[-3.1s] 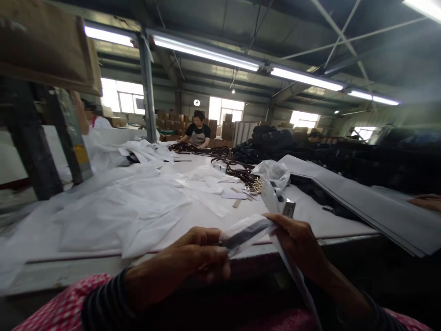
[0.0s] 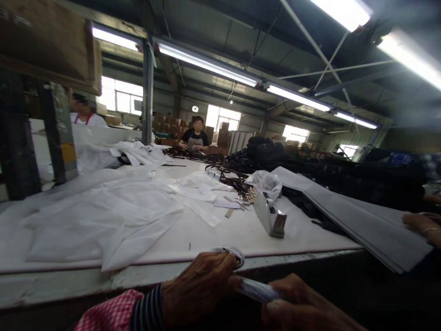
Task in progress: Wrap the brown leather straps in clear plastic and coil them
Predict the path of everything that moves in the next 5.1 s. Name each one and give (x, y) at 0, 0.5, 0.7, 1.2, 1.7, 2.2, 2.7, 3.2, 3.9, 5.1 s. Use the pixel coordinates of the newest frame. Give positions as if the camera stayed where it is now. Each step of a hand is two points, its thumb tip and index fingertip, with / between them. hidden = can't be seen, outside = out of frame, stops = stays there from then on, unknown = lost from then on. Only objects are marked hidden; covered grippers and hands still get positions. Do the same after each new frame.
brown leather strap in plastic sleeve: (248, 283) (239, 240) (227, 228) (212, 231) (239, 247) (224, 201) (226, 185) (215, 229) (219, 228) (217, 233)
left hand: (240, 284)/(235, 283) (239, 220)/(247, 247) (228, 206)/(239, 213) (208, 205)/(212, 205) (219, 258)/(210, 286) (224, 174)/(236, 187) (233, 182)/(237, 184) (218, 242)/(213, 238) (217, 203)/(222, 222) (202, 215)/(203, 221)
right hand: (270, 303)/(266, 314) (232, 257)/(223, 258) (228, 272)/(216, 291) (257, 280)/(251, 310) (254, 229)/(264, 239) (224, 206)/(219, 210) (222, 232)/(216, 229) (237, 235)/(236, 239) (238, 215)/(230, 233) (223, 228)/(222, 235)

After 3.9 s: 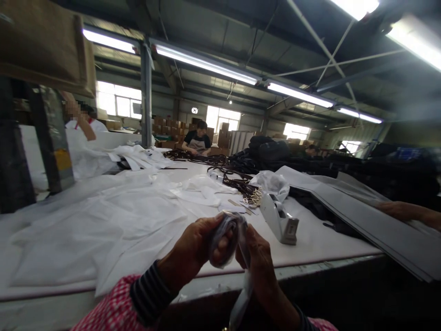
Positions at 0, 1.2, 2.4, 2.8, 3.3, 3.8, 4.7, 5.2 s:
brown leather strap in plastic sleeve: (227, 241) (225, 246) (221, 239) (228, 237) (222, 229) (222, 226) (208, 211) (209, 214)
left hand: (225, 212)/(231, 234) (208, 225)/(209, 231) (220, 248)/(227, 241) (224, 244)/(223, 246) (224, 241)/(224, 239) (224, 240)/(224, 238) (205, 204)/(209, 211) (206, 207)/(208, 210)
right hand: (248, 225)/(240, 245) (232, 239)/(231, 247) (232, 250)/(231, 241) (236, 245)/(228, 236) (225, 243)/(224, 234) (225, 240)/(225, 235) (234, 209)/(234, 212) (233, 209)/(233, 211)

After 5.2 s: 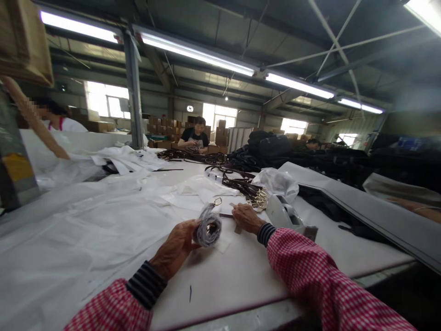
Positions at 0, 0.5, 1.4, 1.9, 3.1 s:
brown leather strap in plastic sleeve: (208, 229) (206, 227) (209, 230) (211, 232) (216, 236)
small cardboard strip: (227, 216) (226, 221) (223, 237) (227, 237) (223, 255)
left hand: (203, 221)/(207, 223) (197, 219)/(202, 217) (201, 220)/(211, 222) (210, 230)/(210, 234) (214, 241)/(211, 244)

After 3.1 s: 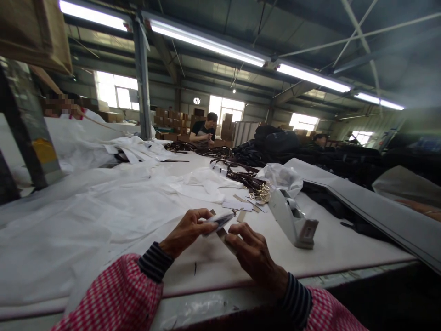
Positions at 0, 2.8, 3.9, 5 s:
brown leather strap in plastic sleeve: (220, 222) (222, 231) (224, 233) (221, 229)
left hand: (218, 225)/(215, 228) (223, 245)/(221, 243) (225, 243)/(220, 246) (223, 237)/(218, 239)
right hand: (235, 240)/(225, 240) (231, 255)/(221, 248) (272, 233)/(267, 223) (317, 227)/(319, 232)

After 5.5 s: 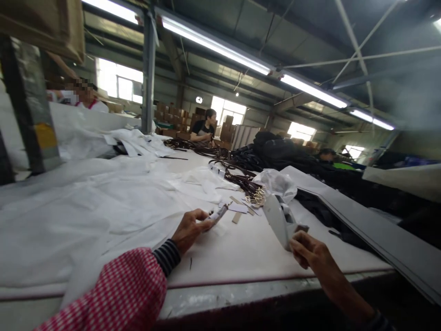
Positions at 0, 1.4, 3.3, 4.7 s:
brown leather strap in plastic sleeve: (217, 215) (210, 223) hidden hidden
left hand: (214, 221)/(211, 226) (210, 215)/(207, 224) outside (199, 223)/(201, 223)
right hand: (286, 240)/(295, 250) (214, 214)/(214, 226) unknown

